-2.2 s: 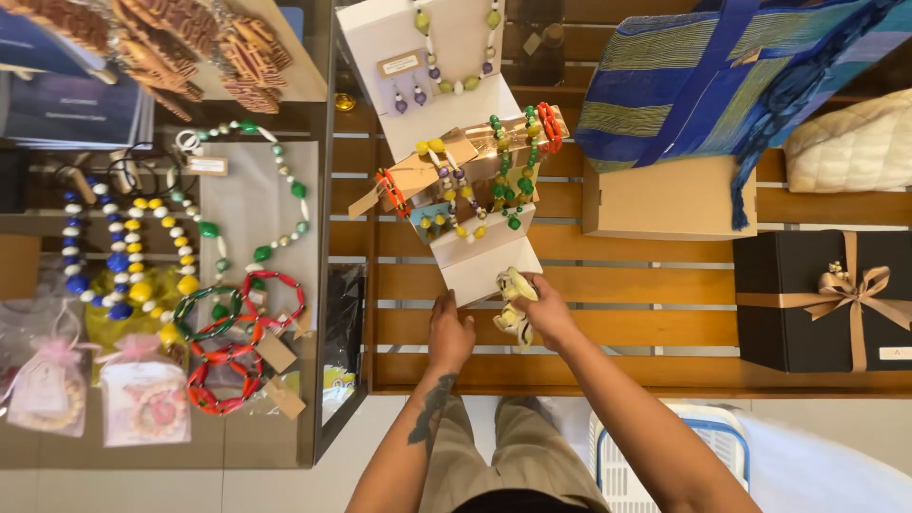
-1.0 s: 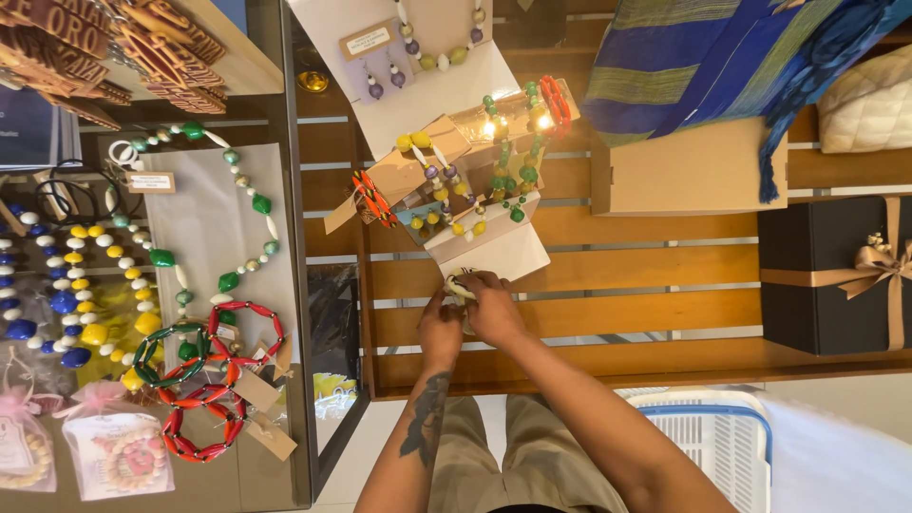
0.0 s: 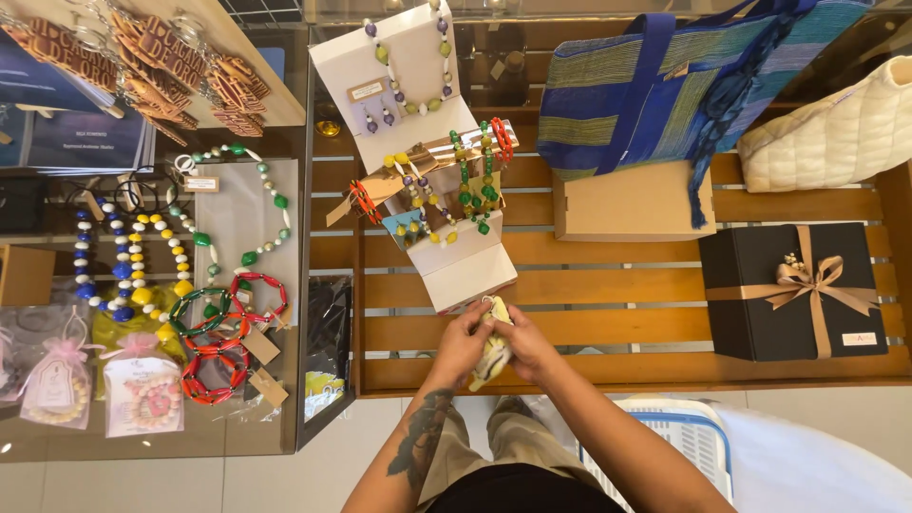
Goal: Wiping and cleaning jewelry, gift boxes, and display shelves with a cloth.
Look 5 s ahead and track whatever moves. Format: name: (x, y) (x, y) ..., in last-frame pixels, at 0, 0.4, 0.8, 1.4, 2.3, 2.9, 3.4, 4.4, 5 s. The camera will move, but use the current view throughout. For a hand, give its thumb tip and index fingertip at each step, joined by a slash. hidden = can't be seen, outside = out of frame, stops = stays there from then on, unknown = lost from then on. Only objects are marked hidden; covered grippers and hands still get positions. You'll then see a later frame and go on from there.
yellow patterned cloth: (493, 342) (486, 333) (478, 325) (455, 286) (500, 262) (501, 321) (455, 301) (440, 316) (404, 285)
dark red bead bracelet: (259, 296) (259, 296) (259, 296) (259, 296) (259, 296) (259, 296) (259, 296) (271, 287) (381, 288)
left hand: (491, 320)/(490, 302) (474, 309)/(475, 293) (456, 300)/(457, 289) (439, 299)/(438, 286) (462, 306)/(452, 296) (461, 323)/(454, 320) (449, 304)/(459, 297) (278, 312)/(273, 306) (315, 301)/(317, 260)
right hand: (492, 319)/(487, 307) (485, 311)/(480, 298) (479, 308)/(474, 292) (464, 312)/(448, 289) (501, 283)/(485, 264) (503, 345)/(493, 325) (463, 318)/(458, 293) (437, 305)/(429, 280) (411, 301)/(393, 266)

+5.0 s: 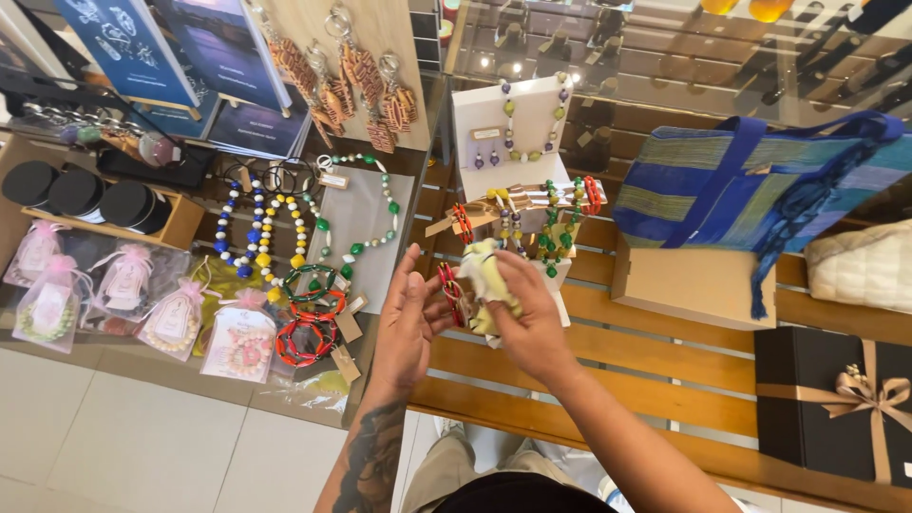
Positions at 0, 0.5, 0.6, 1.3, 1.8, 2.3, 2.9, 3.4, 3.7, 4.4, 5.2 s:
yellow patterned cloth: (487, 282) (492, 305) (496, 309) (510, 366) (539, 380) (529, 405) (527, 369) (524, 363) (531, 361) (533, 361) (455, 325)
dark red bead bracelet: (450, 292) (449, 303) (443, 304) (484, 314) (487, 345) (486, 336) (499, 324) (502, 323) (499, 321) (498, 320) (493, 313)
left hand: (415, 278)/(419, 249) (405, 295)/(412, 261) (416, 296)/(421, 265) (463, 327)/(465, 301) (486, 338)/(490, 329) (493, 332)/(484, 326) (498, 321)/(495, 316) (494, 319)/(496, 320) (495, 326)/(479, 328) (494, 325)/(489, 327) (423, 291)/(418, 278)
right hand: (488, 297)/(483, 264) (495, 308)/(487, 280) (497, 307)/(490, 281) (500, 327)/(489, 324) (520, 347)/(509, 341) (519, 374)/(509, 365) (532, 339)/(515, 325) (529, 335)/(514, 326) (537, 334)/(522, 324) (539, 334)/(525, 325) (461, 300)/(445, 297)

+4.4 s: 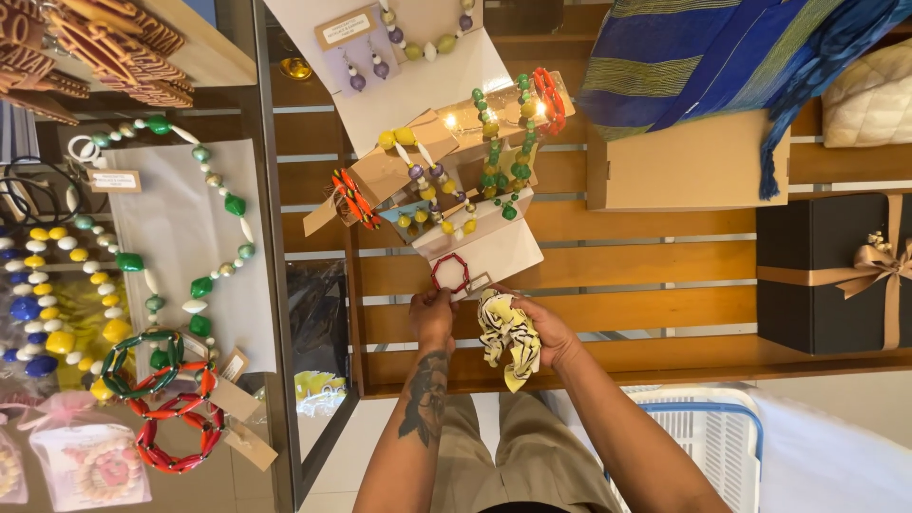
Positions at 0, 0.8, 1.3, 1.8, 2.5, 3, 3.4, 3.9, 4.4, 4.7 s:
yellow patterned cloth: (509, 336) (389, 376) (258, 465) (240, 467) (420, 414) (486, 414) (504, 356) (494, 329) (498, 343) (502, 352)
dark green bead bracelet: (142, 363) (142, 363) (114, 344) (167, 341) (341, 324) (440, 320) (476, 283) (470, 271) stops
left hand: (447, 289)/(442, 291) (308, 381)/(293, 353) (78, 433)/(56, 422) (66, 464)/(73, 430) (302, 356)/(311, 345) (429, 319)/(433, 321) (463, 287)/(462, 283) (460, 272)/(450, 268) (456, 272)/(445, 268) (448, 281)/(442, 271)
right hand: (510, 300)/(488, 287) (387, 339)/(361, 335) (248, 423)/(224, 410) (226, 447)/(207, 399) (403, 381)/(390, 362) (477, 376)/(449, 333) (497, 328)/(486, 292) (487, 303)/(478, 277) (492, 315)/(479, 296) (497, 321)/(485, 307)

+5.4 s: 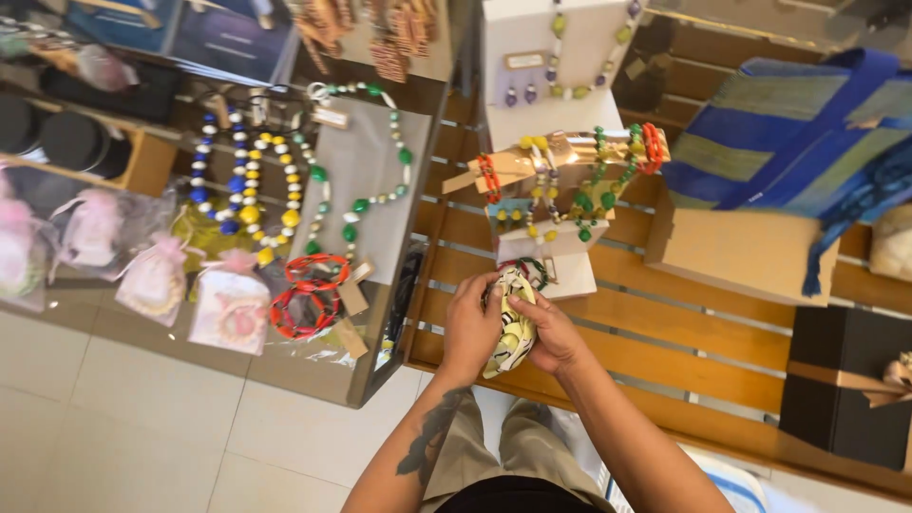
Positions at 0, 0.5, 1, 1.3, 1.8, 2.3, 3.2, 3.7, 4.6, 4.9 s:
yellow patterned cloth: (510, 321) (414, 332) (409, 304) (431, 293) (494, 326) (529, 343) (561, 371) (609, 340) (588, 315) (599, 316)
orange-red bead bracelet: (318, 271) (317, 275) (382, 290) (408, 285) (446, 278) (490, 298) (510, 301) (578, 290) (573, 276) (585, 278)
left hand: (498, 289)/(495, 277) (330, 310)/(309, 292) (371, 301)/(365, 279) (423, 309)/(430, 301) (423, 280)/(433, 264) (491, 297)/(480, 277) (525, 302)/(524, 293) (585, 283)/(586, 275) (570, 267)/(567, 257) (580, 271)/(579, 263)
right hand: (513, 299)/(505, 284) (417, 307)/(402, 291) (406, 313)/(397, 280) (434, 312)/(428, 276) (493, 330)/(486, 302) (525, 319)/(519, 303) (557, 343)/(549, 325) (621, 318)/(603, 310) (595, 297)/(585, 294) (606, 299)/(596, 295)

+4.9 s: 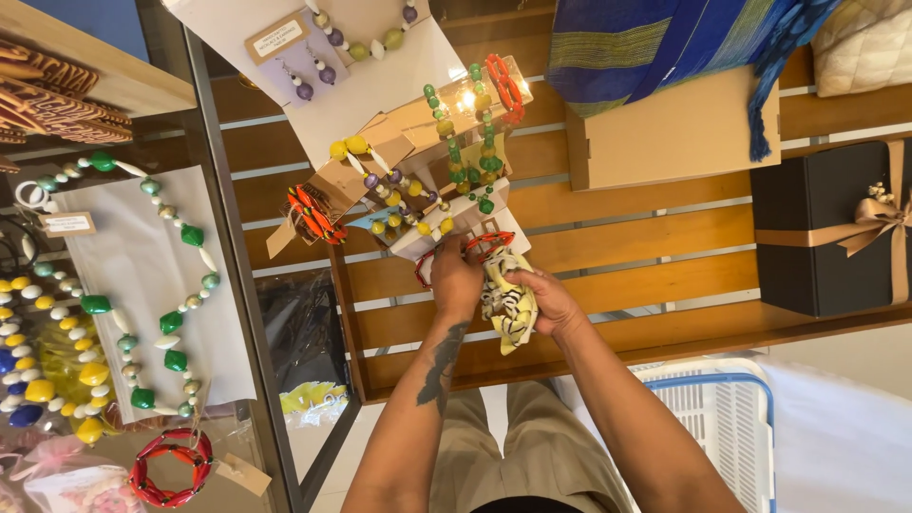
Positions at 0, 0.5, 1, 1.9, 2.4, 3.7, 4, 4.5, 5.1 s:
yellow patterned cloth: (509, 298) (494, 295) (488, 294) (469, 366) outside outside outside outside outside
orange-red bead bracelet: (487, 245) (472, 243) (464, 245) (446, 256) stops
red bead bracelet: (171, 467) (171, 467) (171, 467) (171, 467) (171, 467) (325, 432) (337, 436) (297, 384) (360, 413)
left hand: (470, 253)/(467, 244) (457, 251)/(452, 242) (450, 258)/(439, 236) (440, 374)/(435, 350) outside outside outside outside outside/(220, 463)
right hand: (509, 276)/(499, 274) (494, 272)/(482, 268) (489, 273)/(478, 272) (461, 346)/(448, 331) (291, 501)/(271, 479) outside outside outside (332, 499)/(310, 469)

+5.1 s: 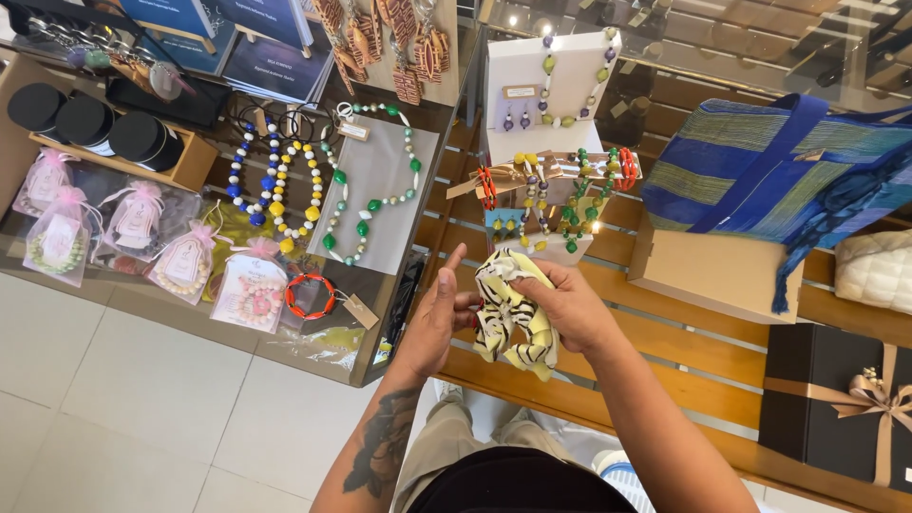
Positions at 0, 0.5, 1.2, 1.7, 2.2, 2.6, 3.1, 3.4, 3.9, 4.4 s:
yellow patterned cloth: (513, 311) (492, 289) (507, 332) (542, 378) (576, 328) (570, 325) (576, 327) (568, 331) (561, 335) (554, 321)
red bead bracelet: (475, 316) (487, 324) (484, 293) (503, 298) (528, 316) (524, 324) (521, 322) (504, 322) (498, 334) (499, 315)
left hand: (442, 273)/(461, 251) (442, 266)/(466, 242) (462, 269)/(470, 254) (516, 292)/(513, 272) (541, 288)/(534, 266) (546, 292)/(541, 271) (544, 292)/(544, 271) (526, 291)/(527, 281) (521, 304)/(518, 300) (524, 297)/(515, 286)
right hand: (516, 282)/(503, 272) (495, 311)/(484, 280) (507, 337)/(504, 313) (537, 347)/(529, 326) (572, 301)/(582, 273) (565, 302)/(569, 273) (572, 304)/(576, 279) (558, 315)/(563, 273) (548, 315)/(553, 285) (547, 318)/(553, 281)

